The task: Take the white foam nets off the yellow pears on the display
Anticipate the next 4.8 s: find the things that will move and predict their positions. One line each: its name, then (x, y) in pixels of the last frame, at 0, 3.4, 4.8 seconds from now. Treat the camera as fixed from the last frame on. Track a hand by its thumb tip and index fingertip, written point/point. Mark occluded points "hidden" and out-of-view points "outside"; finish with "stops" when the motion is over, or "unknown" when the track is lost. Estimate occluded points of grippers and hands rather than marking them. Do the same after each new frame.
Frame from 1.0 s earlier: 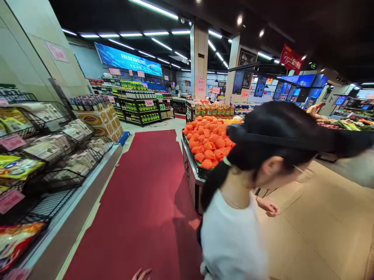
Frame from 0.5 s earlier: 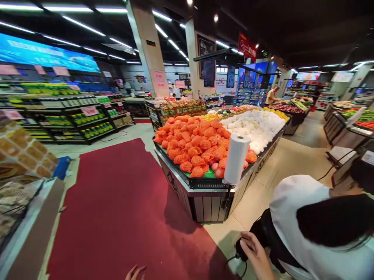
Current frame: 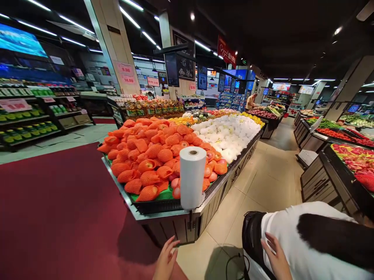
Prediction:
left hand: (176, 248)/(179, 242) (234, 154)/(233, 154) (235, 152)/(228, 156)
right hand: (261, 239)/(262, 235) (231, 150)/(231, 150) (232, 143)/(231, 147)

